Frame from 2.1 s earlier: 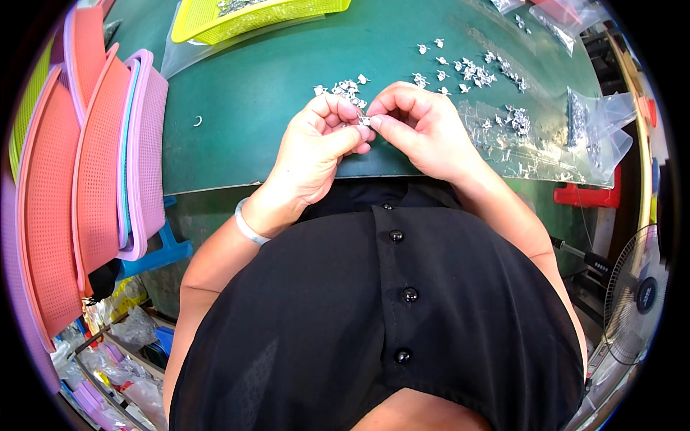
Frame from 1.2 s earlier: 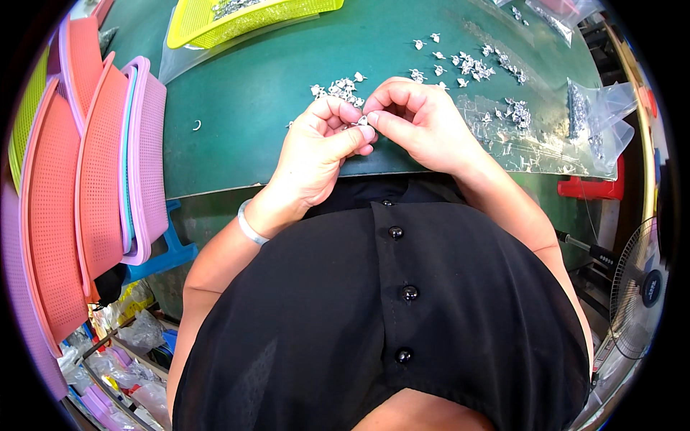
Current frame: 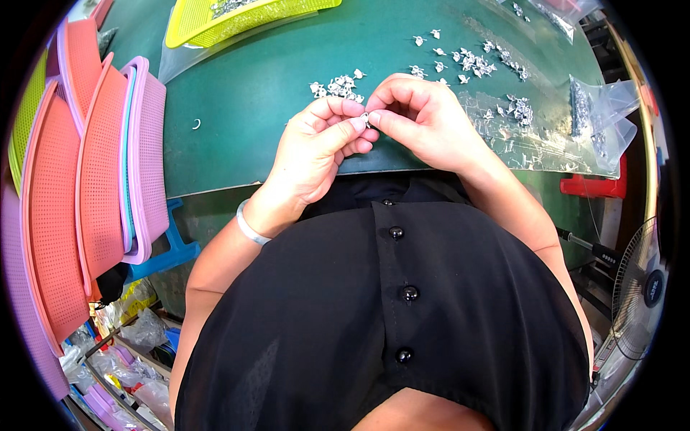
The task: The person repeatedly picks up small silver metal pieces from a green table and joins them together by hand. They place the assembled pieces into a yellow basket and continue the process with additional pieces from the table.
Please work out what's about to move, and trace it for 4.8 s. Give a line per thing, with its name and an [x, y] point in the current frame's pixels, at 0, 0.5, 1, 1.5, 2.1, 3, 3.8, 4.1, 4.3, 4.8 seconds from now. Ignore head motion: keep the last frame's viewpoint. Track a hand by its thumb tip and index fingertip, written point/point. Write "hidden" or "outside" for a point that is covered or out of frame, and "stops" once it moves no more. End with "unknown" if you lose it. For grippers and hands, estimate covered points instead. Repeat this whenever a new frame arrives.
small silver metal piece: [365, 120] [366, 122] [366, 123] [371, 119] [376, 115] [377, 79] [392, 106] [382, 103] [385, 102] [380, 117]
handful of silver metal pieces: hidden [340, 122] [339, 123] [341, 124] [344, 119] [349, 85] [364, 137] [355, 133] [356, 133] hidden
left hand: [357, 117]/[358, 109] [359, 119]/[358, 108] [361, 123]/[360, 110] [369, 124]/[365, 115] [370, 122]/[367, 110] [373, 82]/[370, 63] [381, 105]/[384, 112] [371, 99]/[374, 110] [372, 100]/[375, 109] [365, 106]/[377, 101]
right hand: [375, 116]/[373, 113] [377, 121]/[373, 115] [378, 123]/[374, 117] [383, 118]/[380, 114] [391, 118]/[384, 112] [421, 113]/[407, 102] [405, 106]/[393, 93] [396, 107]/[387, 106] [396, 107]/[390, 118] [398, 123]/[398, 111]

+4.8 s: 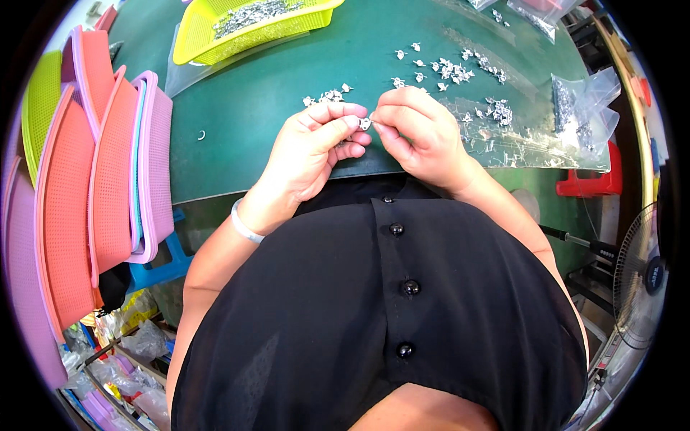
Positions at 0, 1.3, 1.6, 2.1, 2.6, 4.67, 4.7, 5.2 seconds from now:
left hand: [352, 115]/[362, 110] [324, 128]/[331, 129] [331, 130]/[340, 133] [333, 130]/[342, 133] [331, 127]/[337, 133] [333, 122]/[345, 133] [333, 122]/[345, 133] [309, 126]/[312, 135]
right hand: [382, 129]/[380, 118] [359, 134]/[361, 127] [356, 137]/[363, 130] [358, 131]/[366, 133] [366, 122]/[370, 122] [358, 129]/[362, 127] [357, 129]/[361, 127] [354, 108]/[353, 101]

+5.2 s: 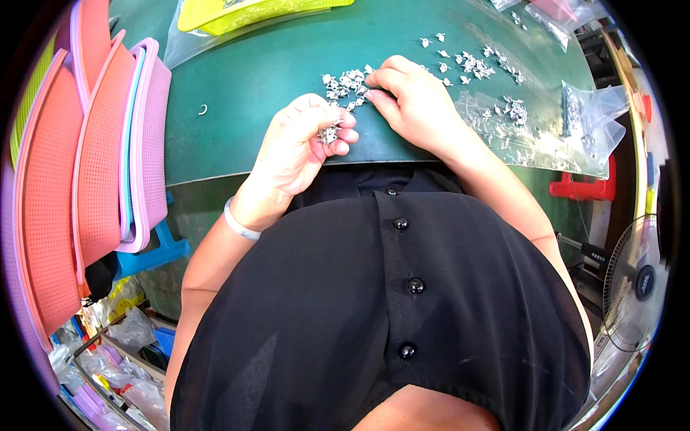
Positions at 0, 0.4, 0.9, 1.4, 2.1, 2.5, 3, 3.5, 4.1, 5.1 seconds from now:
handful of silver metal pieces: [329, 134] [326, 130] [338, 133] [339, 139] [332, 126] [341, 130] [345, 134] [339, 128] [311, 122] [329, 125]
small silver metal piece: hidden hidden hidden hidden [367, 94] [368, 96] [367, 100] [355, 105] [324, 99] hidden
left hand: [328, 106]/[331, 115] [330, 104]/[341, 102] [348, 100]/[357, 111] [354, 108]/[354, 110] [327, 107]/[334, 105] [347, 99]/[357, 103] [356, 98]/[366, 114] [343, 94]/[353, 102] [312, 99]/[324, 91] [355, 103]/[359, 99]
right hand: [374, 92]/[372, 84] [371, 89]/[372, 88] [371, 97]/[370, 96] [379, 104]/[374, 104] [376, 96]/[375, 87] [379, 91]/[375, 93] [377, 94]/[372, 98] [367, 101]/[357, 96] [372, 101]/[367, 92] [374, 103]/[377, 102]

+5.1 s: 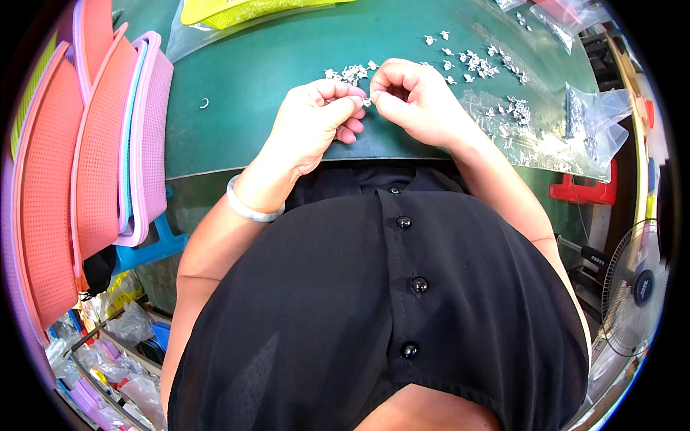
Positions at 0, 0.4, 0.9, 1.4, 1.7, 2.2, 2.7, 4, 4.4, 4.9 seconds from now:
handful of silver metal pieces: [332, 119] [339, 121] [340, 131] [281, 50] hidden hidden hidden hidden hidden hidden
small silver metal piece: hidden hidden hidden hidden hidden [331, 74] [340, 69] [359, 70] [364, 77] [365, 88]
left hand: [359, 98]/[363, 95] [350, 88]/[352, 99] [354, 93]/[355, 103] [281, 21]/[296, 26] outside [282, 88]/[281, 69] [301, 96]/[308, 86] [346, 79]/[348, 84] [351, 85]/[352, 91] [350, 86]/[359, 86]
right hand: [378, 99]/[381, 98] [375, 101]/[376, 94] [378, 99]/[377, 94] [393, 71]/[379, 60] [382, 92]/[345, 78] [355, 72]/[340, 61] [351, 64]/[343, 59] [374, 74]/[368, 90] [373, 79]/[369, 95] [378, 90]/[379, 83]

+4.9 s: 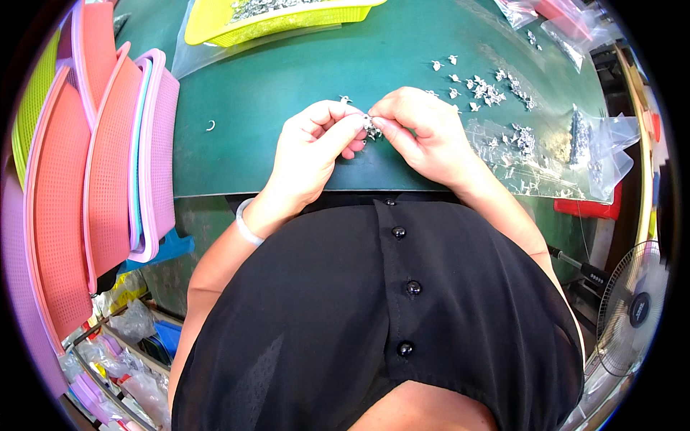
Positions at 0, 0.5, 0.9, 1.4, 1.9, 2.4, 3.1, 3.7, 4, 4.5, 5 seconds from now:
small silver metal piece: hidden [389, 112] [388, 112] [376, 107] [381, 122] [380, 123] hidden hidden hidden hidden hidden
left hand: [352, 118]/[361, 117] [339, 116]/[347, 108] [351, 114]/[360, 114] [366, 110]/[373, 119] [370, 120]/[376, 117] [370, 121]/[378, 117] [341, 112]/[350, 112] [367, 113]/[376, 119] [365, 114]/[371, 127] [363, 114]/[365, 128] [332, 114]/[330, 117]
right hand: [380, 123]/[382, 116] [397, 117]/[396, 111] [398, 118]/[398, 109] [396, 114]/[394, 102] [397, 119]/[396, 114] [393, 123]/[394, 114] [402, 122]/[402, 114] [389, 124]/[392, 121] [387, 120]/[390, 121] [386, 124]/[388, 121] [388, 131]/[387, 124]

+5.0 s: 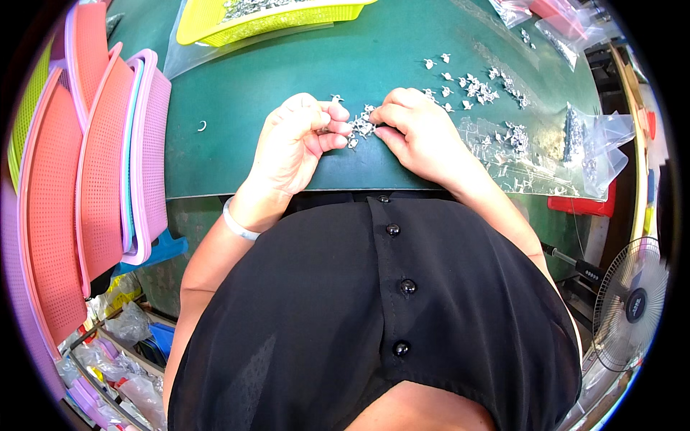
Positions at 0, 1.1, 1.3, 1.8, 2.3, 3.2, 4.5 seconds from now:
small silver metal piece: hidden hidden hidden [368, 108] [367, 111] [364, 116] [348, 113]
left hand: [324, 114]/[323, 116] [358, 122]/[361, 126] [361, 124]/[364, 127] [335, 116]/[344, 110] [351, 112]/[357, 112] [356, 115]/[363, 125] [339, 104]/[346, 113]
right hand: [381, 130]/[380, 123] [383, 125]/[384, 121] [382, 124]/[382, 119] [380, 113]/[376, 100] [379, 108]/[378, 101] [379, 120]/[380, 113] [378, 112]/[377, 107]

